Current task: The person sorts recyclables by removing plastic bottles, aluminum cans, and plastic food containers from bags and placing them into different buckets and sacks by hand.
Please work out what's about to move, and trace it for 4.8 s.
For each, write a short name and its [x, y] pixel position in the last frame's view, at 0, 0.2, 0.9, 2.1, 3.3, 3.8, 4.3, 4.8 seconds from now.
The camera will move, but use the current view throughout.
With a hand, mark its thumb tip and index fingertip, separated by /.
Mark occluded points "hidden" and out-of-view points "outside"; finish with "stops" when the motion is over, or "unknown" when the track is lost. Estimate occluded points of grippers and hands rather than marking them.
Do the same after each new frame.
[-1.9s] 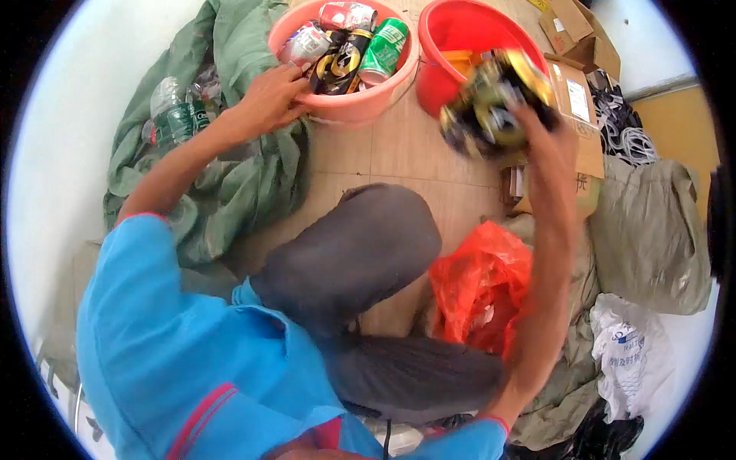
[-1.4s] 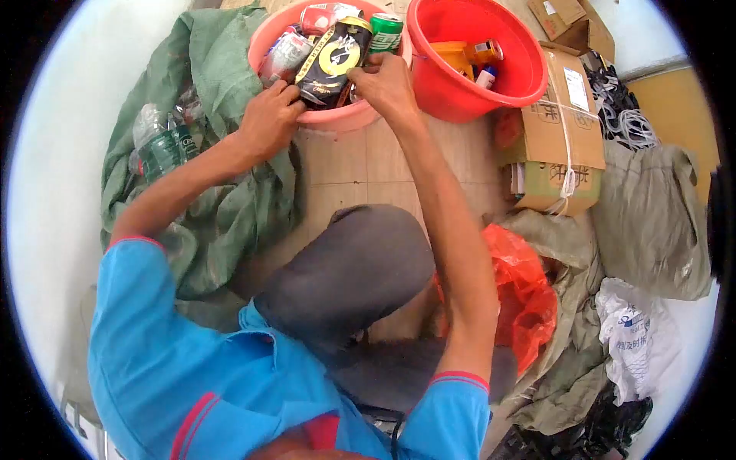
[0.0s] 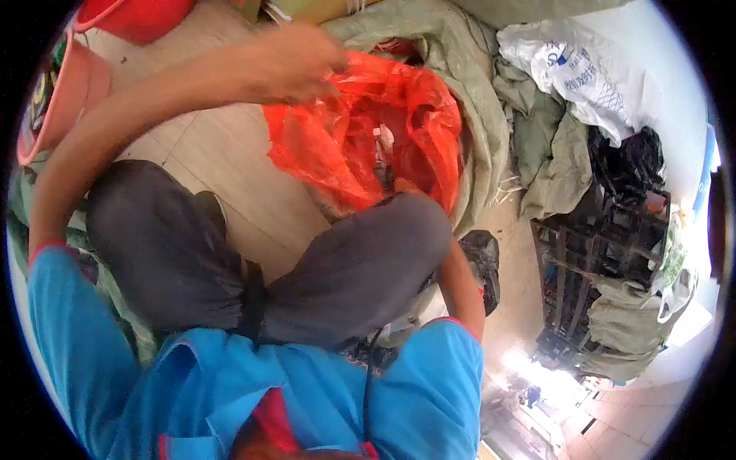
red plastic bag: [366, 129] [383, 133] [427, 122] [429, 115] [406, 116] stops
clear rectangular plastic container: hidden [409, 132] [409, 132] [409, 132] [395, 165] [395, 165] [408, 158] [387, 143]
left hand: [328, 90]/[332, 70] [379, 122]/[389, 109] [450, 51]/[449, 55] [425, 33]/[408, 24] [419, 29]/[402, 16] [428, 39]/[418, 23] [420, 156]/[393, 133] [405, 131]/[403, 123]
right hand: [393, 195]/[393, 192] [439, 178]/[439, 175] [434, 164]/[433, 153] [393, 109]/[392, 90] [398, 169]/[400, 149] [408, 162]/[403, 151] [408, 166]/[406, 153] [402, 144]/[407, 139]

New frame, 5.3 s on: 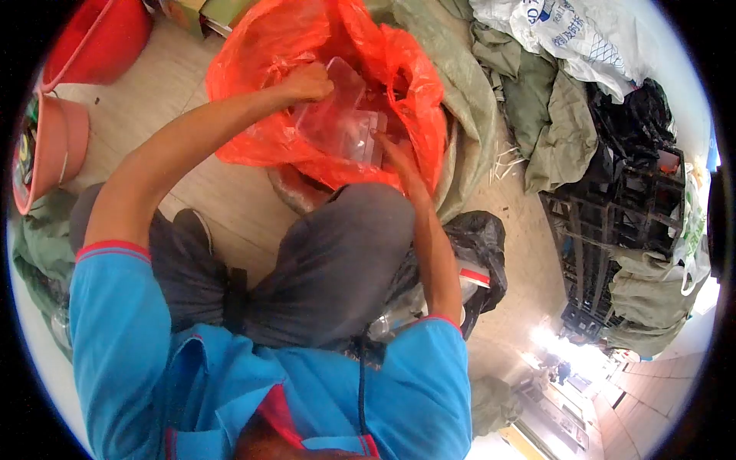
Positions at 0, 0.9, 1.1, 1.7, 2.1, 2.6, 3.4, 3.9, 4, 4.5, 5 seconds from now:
red plastic bag: [328, 94] [327, 94] [326, 99] [321, 99] [329, 97] [335, 97] [342, 99] [327, 94] stops
clear rectangular plastic container: [330, 103] [327, 104] [327, 99] [323, 110] [326, 101] [333, 100] [328, 94] [327, 84] [326, 84] [327, 87] [338, 73]
clear round plastic container: hidden hidden hidden hidden hidden [388, 137] [401, 111] [336, 125] [332, 125] [332, 127] [358, 115]
left hand: [323, 88]/[318, 89] [327, 104]/[326, 79] [331, 100]/[324, 71] [350, 107]/[336, 94] [331, 102]/[327, 80] [342, 98]/[334, 77] [331, 93]/[324, 74] [326, 93]/[320, 66] [321, 93]/[315, 68] [317, 97]/[315, 73] [345, 72]/[335, 56]
right hand: [376, 132]/[378, 128] [362, 150]/[373, 149] [391, 160]/[389, 156] [386, 136]/[382, 134] [397, 155]/[395, 151] [410, 133]/[409, 126] [433, 139]/[435, 129] [361, 128]/[358, 119] [359, 125]/[356, 117] [353, 122]/[349, 115] [385, 121]/[381, 115]

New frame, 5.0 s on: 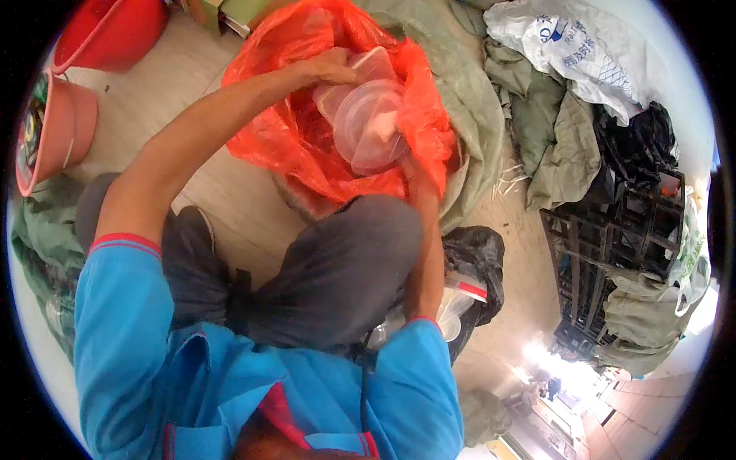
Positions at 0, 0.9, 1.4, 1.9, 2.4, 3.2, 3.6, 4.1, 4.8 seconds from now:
red plastic bag: [340, 99] [340, 99] [352, 124] [398, 137] [383, 154] [378, 152] [388, 139] [380, 124] [380, 125]
clear rectangular plastic container: [354, 83] [360, 108] [430, 149] [514, 283] [437, 322] [443, 308] [435, 305] stops
clear round plastic container: [371, 127] [373, 93] [445, 136] [529, 287] [426, 323] [440, 309] [433, 307] stops
left hand: [361, 81]/[350, 65] [354, 68]/[356, 78] [414, 95]/[416, 106] [380, 119]/[380, 101] [407, 127]/[407, 102] [388, 130]/[394, 107] [439, 114]/[441, 88] [401, 90]/[421, 51] [386, 82]/[409, 54]
right hand: [397, 134]/[393, 127] [400, 106]/[385, 98] [465, 142]/[466, 121] [536, 297]/[548, 264] [432, 326]/[445, 321] [450, 309]/[453, 316] [458, 226]/[460, 213] [412, 138]/[415, 128] [421, 145]/[419, 130]

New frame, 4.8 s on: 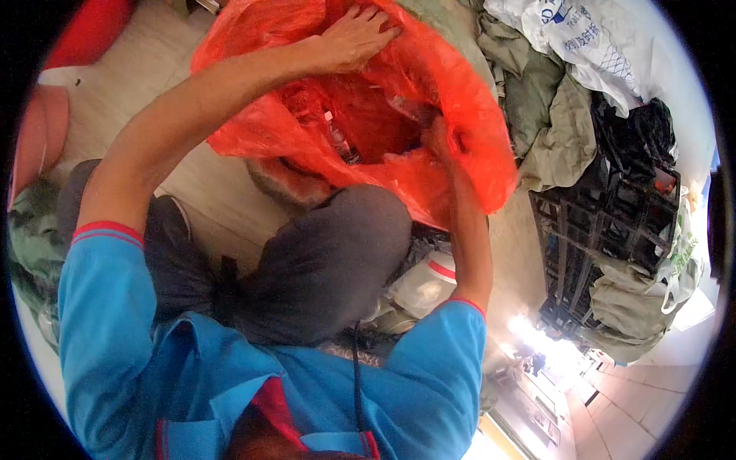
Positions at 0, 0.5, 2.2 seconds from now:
clear plastic food tub: [414, 117] [375, 143] hidden
left hand: [369, 56]/[396, 26] [356, 51]/[375, 30] unknown
right hand: [407, 124]/[405, 107] [395, 150]/[393, 133] unknown

